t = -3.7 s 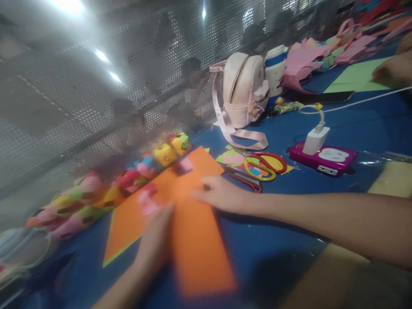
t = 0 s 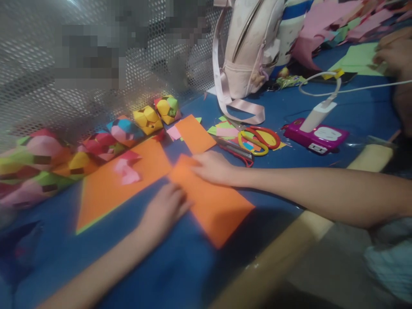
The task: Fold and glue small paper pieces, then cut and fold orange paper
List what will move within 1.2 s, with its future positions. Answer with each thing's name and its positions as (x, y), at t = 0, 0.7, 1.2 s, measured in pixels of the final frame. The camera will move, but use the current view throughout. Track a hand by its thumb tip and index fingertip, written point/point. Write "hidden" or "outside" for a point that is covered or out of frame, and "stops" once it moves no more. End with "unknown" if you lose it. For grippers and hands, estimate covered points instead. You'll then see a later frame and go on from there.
orange paper rectangle: (209, 198) (207, 193) (184, 174)
left hand: (190, 200)/(185, 199) (192, 233)/(204, 226) (148, 167)/(145, 167)
right hand: (193, 167)/(195, 169) (191, 164)/(200, 165) (184, 169)/(193, 169)

